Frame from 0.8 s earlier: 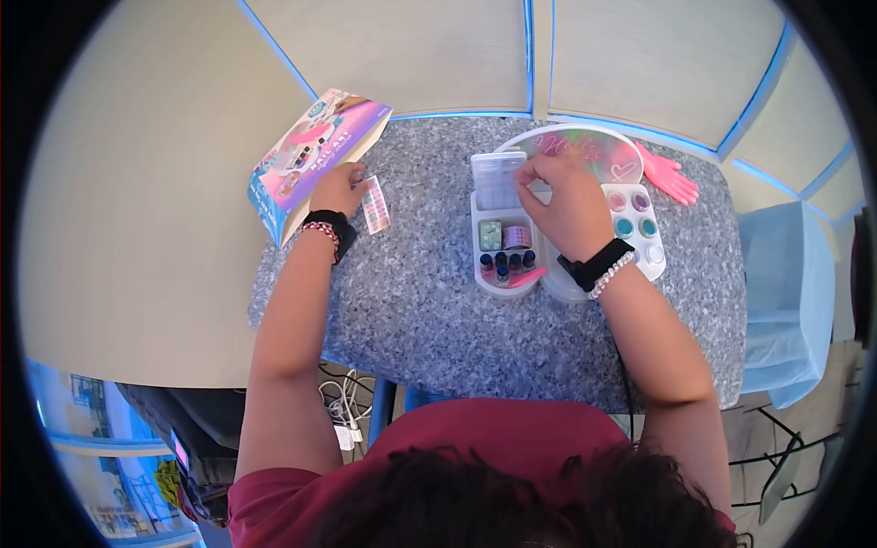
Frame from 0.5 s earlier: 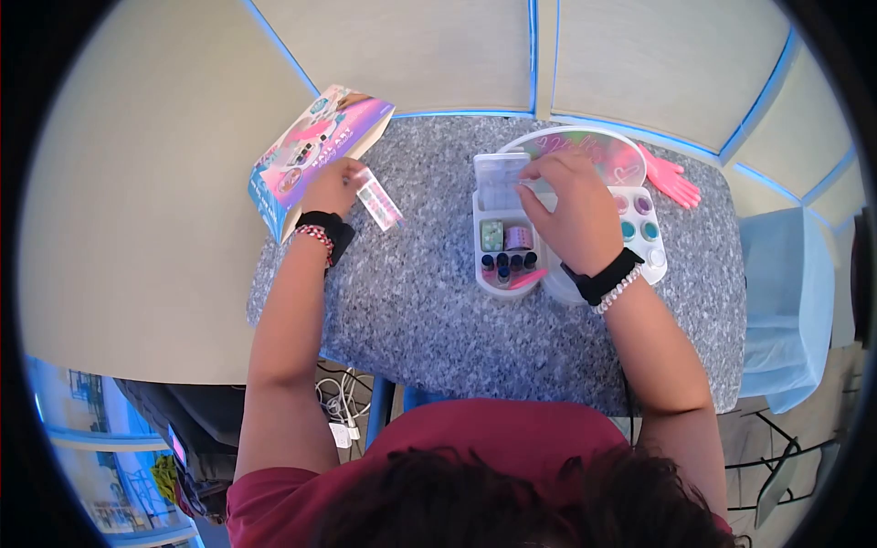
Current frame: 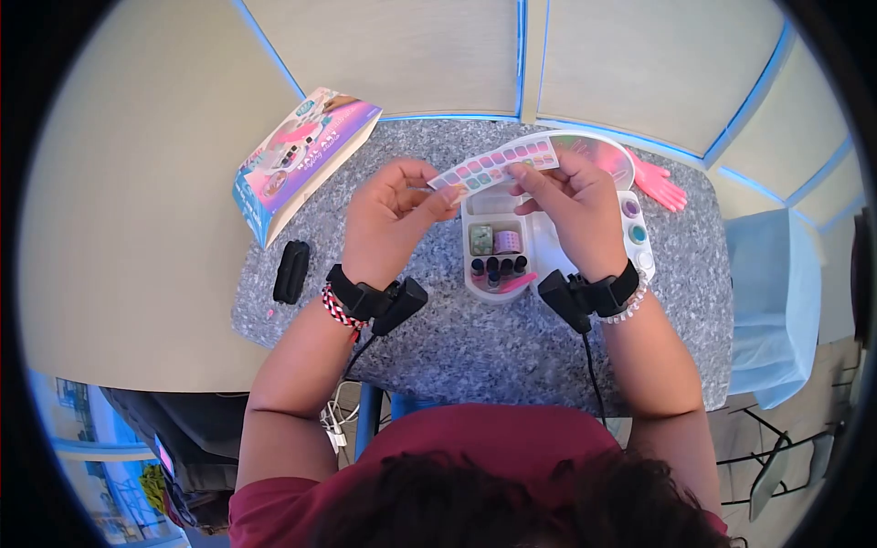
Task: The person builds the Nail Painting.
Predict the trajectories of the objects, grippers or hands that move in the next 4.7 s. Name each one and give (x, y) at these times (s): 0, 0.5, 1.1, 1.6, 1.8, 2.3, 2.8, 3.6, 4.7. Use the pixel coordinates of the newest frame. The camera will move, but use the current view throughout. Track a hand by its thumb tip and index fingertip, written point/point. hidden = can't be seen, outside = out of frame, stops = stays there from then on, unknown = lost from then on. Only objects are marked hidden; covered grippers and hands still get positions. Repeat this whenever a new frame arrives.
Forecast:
nail sticker sheet: (493, 166) (503, 203) stops
pink practice hand: (656, 184) (656, 184) (656, 184) (656, 184) (656, 184) (656, 184) (656, 184) (644, 177) (557, 221)
left hand: (444, 187)/(436, 172) (390, 220)/(381, 203) (391, 224)/(376, 216) (394, 231)/(378, 227) (391, 225)/(379, 220) (404, 238)/(388, 231) (474, 214)/(473, 213) (448, 184)/(443, 179) (453, 206)/(461, 196)
right hand: (514, 168)/(508, 156) (523, 192)/(525, 190) (564, 242)/(583, 198) (679, 301)/(690, 281) (684, 313)/(694, 296) (686, 314)/(690, 300) (692, 330)/(697, 316) (656, 198)/(653, 161) (557, 250)/(594, 198)

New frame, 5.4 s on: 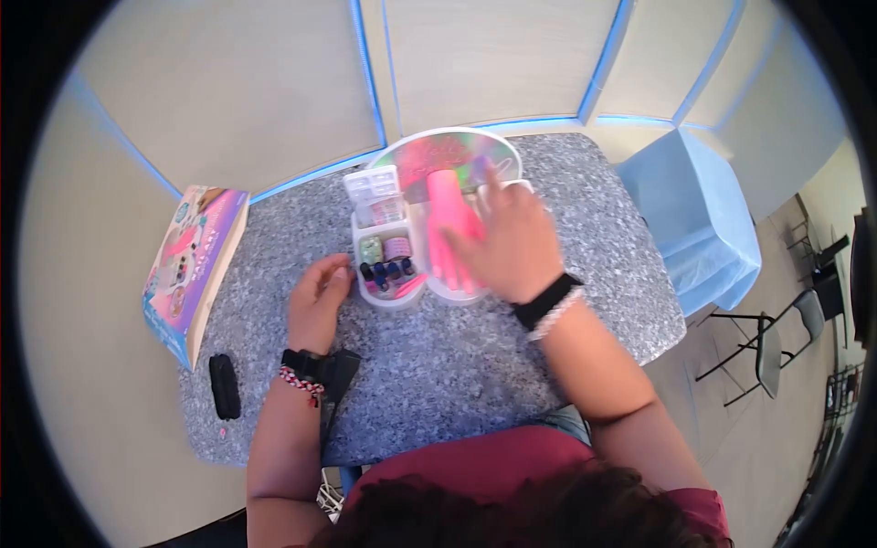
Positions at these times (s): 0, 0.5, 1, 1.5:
left hand: (340, 267)/(342, 254) (334, 264)/(339, 255) (285, 254)/(304, 274) (287, 255)/(303, 274)
right hand: (449, 225)/(495, 168) (551, 196)/(524, 197) (611, 195)/(604, 219) (598, 198)/(593, 224)

